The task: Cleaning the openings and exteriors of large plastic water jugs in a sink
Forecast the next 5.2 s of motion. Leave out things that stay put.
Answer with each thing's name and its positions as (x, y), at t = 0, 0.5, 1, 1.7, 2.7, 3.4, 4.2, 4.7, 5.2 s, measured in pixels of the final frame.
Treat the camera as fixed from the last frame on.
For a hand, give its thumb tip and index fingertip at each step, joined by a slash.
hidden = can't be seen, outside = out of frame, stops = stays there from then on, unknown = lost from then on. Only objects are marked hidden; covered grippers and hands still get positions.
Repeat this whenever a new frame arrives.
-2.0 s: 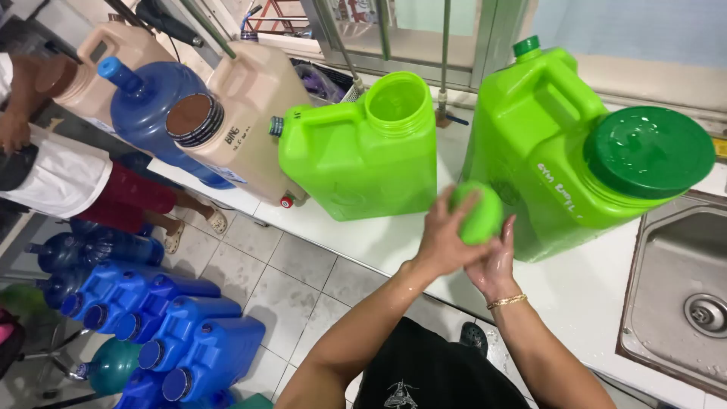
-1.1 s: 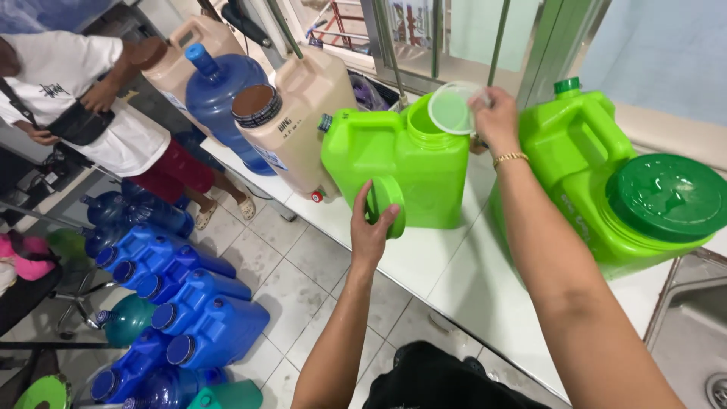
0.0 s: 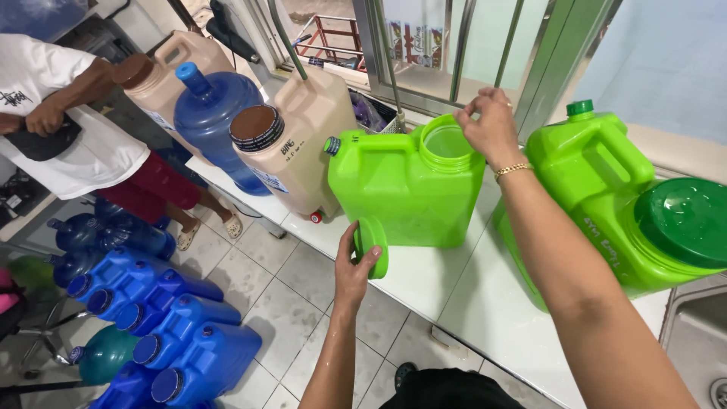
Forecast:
light green screw cap: (371, 247) (364, 263) (366, 272) (371, 281) (374, 278) (375, 284) (384, 274) (409, 191) (407, 188)
translucent inner lid: (448, 141) (446, 137) (448, 137) (446, 137) (441, 128) (490, 117) (447, 131) stops
left hand: (378, 245)/(355, 220) (370, 260)/(349, 237) (370, 271)/(353, 247) (373, 282)/(357, 257) (377, 279)/(362, 253) (376, 285)/(362, 260) (387, 277)/(369, 245) (438, 193)/(418, 131) (438, 188)/(422, 137)
right hand: (459, 114)/(465, 118) (421, 126)/(460, 123) (420, 146)/(458, 130) (464, 136)/(464, 144) (459, 133)/(464, 133) (520, 110)/(515, 109) (462, 118)/(465, 122) (458, 125)/(471, 128) (455, 123)/(447, 107)

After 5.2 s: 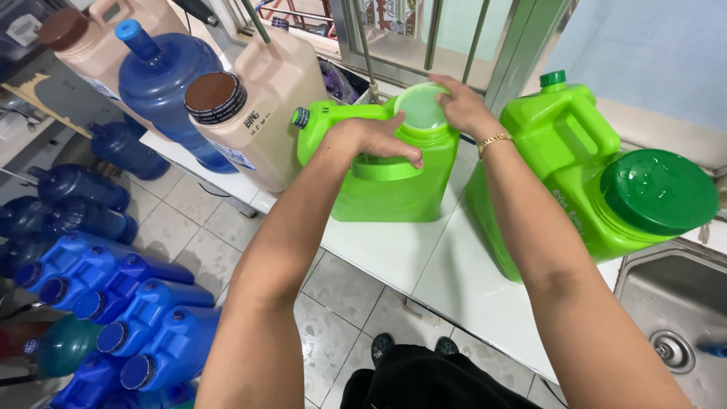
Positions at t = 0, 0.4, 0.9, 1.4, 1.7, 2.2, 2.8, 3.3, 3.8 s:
lime green jug with striped spout seal: (383, 168) (389, 166) (396, 171) (405, 174) (407, 176) (406, 177) (369, 142) (338, 127) (353, 149)
light green screw cap: (386, 166) (395, 143) (436, 132) (435, 143) (435, 144) (427, 146) (389, 162) (303, 147) (304, 148)
left hand: (420, 166)/(402, 111) (435, 133)/(395, 99) (481, 147)/(436, 107) (483, 151)/(437, 121) (485, 152)/(440, 119) (407, 146)/(352, 134) (351, 128)/(334, 108) (339, 116)/(339, 92) unknown
right hand: (436, 96)/(427, 78) (478, 80)/(439, 84) (499, 130)/(462, 117) (499, 149)/(465, 129) (491, 150)/(462, 130) (492, 147)/(457, 132) (429, 197)/(431, 176) (334, 235)/(348, 190) (510, 324)/(512, 318)

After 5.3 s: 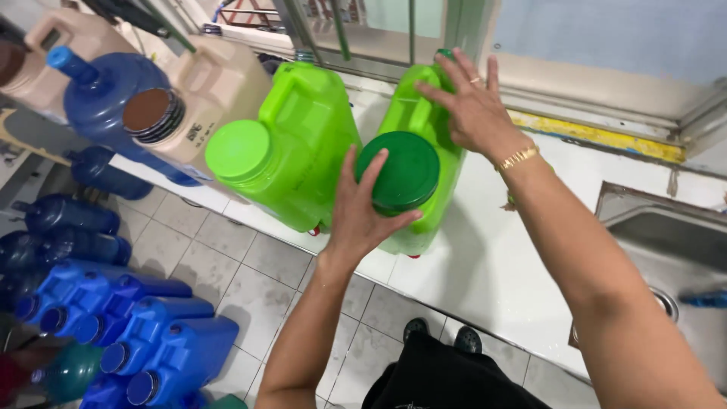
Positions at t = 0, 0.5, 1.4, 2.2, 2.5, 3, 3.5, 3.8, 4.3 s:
lime green jug with white lettering: (418, 159) (443, 168) (435, 165) (442, 165) (448, 172) (560, 190) (501, 187) (531, 204) (644, 225)
dark green screw cap: (398, 170) (320, 151) (379, 274) (529, 291) (526, 286) (518, 295) stops
translucent inner lid: hidden (398, 171) (462, 249) (528, 289) (529, 286) (530, 290) stops
left hand: (418, 217)/(384, 155) (330, 177)/(313, 155) (338, 283)/(391, 280) (416, 207)/(387, 193) (430, 60)/(393, 89) (468, 61)/(436, 79) (439, 85)/(415, 102) (442, 129)/(415, 143) (714, 219)/outside
right hand: (462, 123)/(425, 86) (472, 130)/(466, 112) (491, 234)/(485, 223) (549, 287)/(562, 282) (565, 279)/(561, 270) outside outside (695, 265)/(713, 230) outside

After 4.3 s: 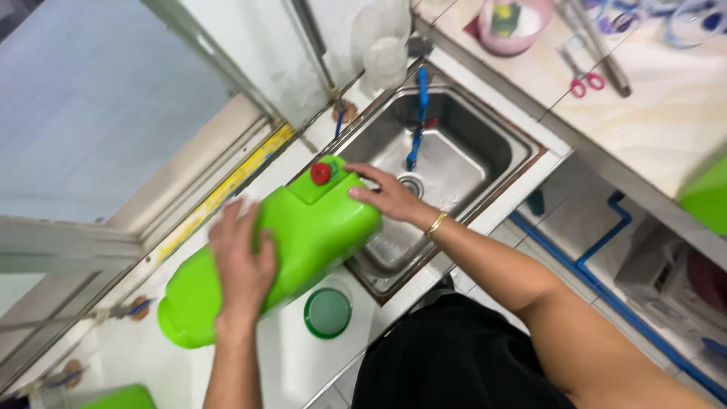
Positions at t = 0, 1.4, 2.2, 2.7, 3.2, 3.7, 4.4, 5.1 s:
lime green jug with white lettering: (273, 250) (295, 210) (284, 252) (275, 246) (271, 251) (272, 252) (273, 251) (279, 257)
orange and green brush: hidden outside (466, 28) (395, 151) (378, 179) (376, 172) (368, 174) (362, 172)
left hand: (266, 232)/(252, 202) (310, 203)/(292, 181) (339, 191)/(326, 191) (347, 185)/(339, 195) (333, 182)/(326, 205) (343, 175)/(327, 196) (339, 175)/(323, 196) (327, 176)/(317, 199)
right hand: (351, 191)/(345, 166) outside unknown

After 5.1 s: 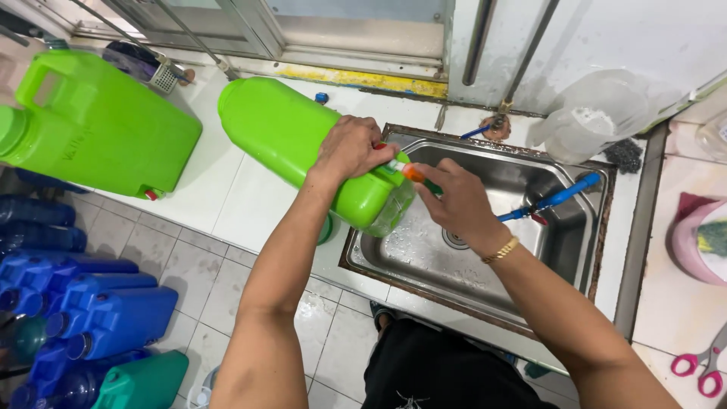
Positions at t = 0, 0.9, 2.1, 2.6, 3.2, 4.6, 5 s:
orange and green brush: (416, 175) (420, 180) (417, 166) (417, 170) (427, 173) outside (477, 168)
left hand: (399, 148)/(379, 152) (404, 152)/(384, 151) (401, 145)/(379, 145) (407, 147)/(386, 145) (414, 150)/(391, 145) (406, 175)/(407, 154) (409, 163)/(401, 147)
right hand: (413, 184)/(407, 169) (424, 180)/(419, 173) (423, 166)/(417, 159) (426, 164)/(421, 159) (424, 179)/(431, 165) (720, 232)/(717, 239) (449, 173)/(461, 167)

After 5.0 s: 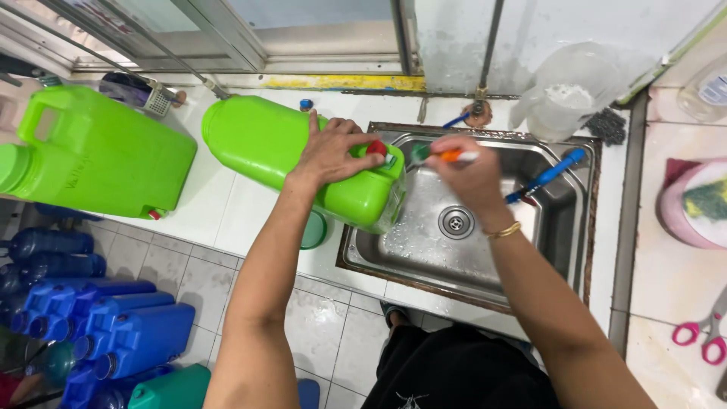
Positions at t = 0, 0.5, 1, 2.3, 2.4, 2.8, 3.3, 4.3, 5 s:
lime green jug with white lettering: (304, 161) (298, 157) (299, 160) (299, 167) (294, 171) (295, 168) (292, 167) (289, 170) (294, 165)
orange and green brush: (445, 155) (395, 158) (419, 139) (406, 151) (395, 163) (415, 119) (389, 157) (370, 148) (397, 137)
left hand: (382, 157)/(376, 143) (371, 142)/(366, 139) (368, 131)/(363, 133) (375, 147)/(361, 151) (373, 146)/(360, 151) (369, 146)/(358, 148) (363, 137)/(355, 142) (362, 134)/(354, 141) (373, 150)/(361, 152)
right hand: (419, 163)/(430, 155) (378, 164)/(379, 160) (399, 146)/(403, 141) (397, 153)/(393, 155) (384, 161)/(380, 165) (402, 118)/(407, 113) (390, 160)/(387, 151) (372, 151)/(374, 145) (393, 122)/(395, 126)

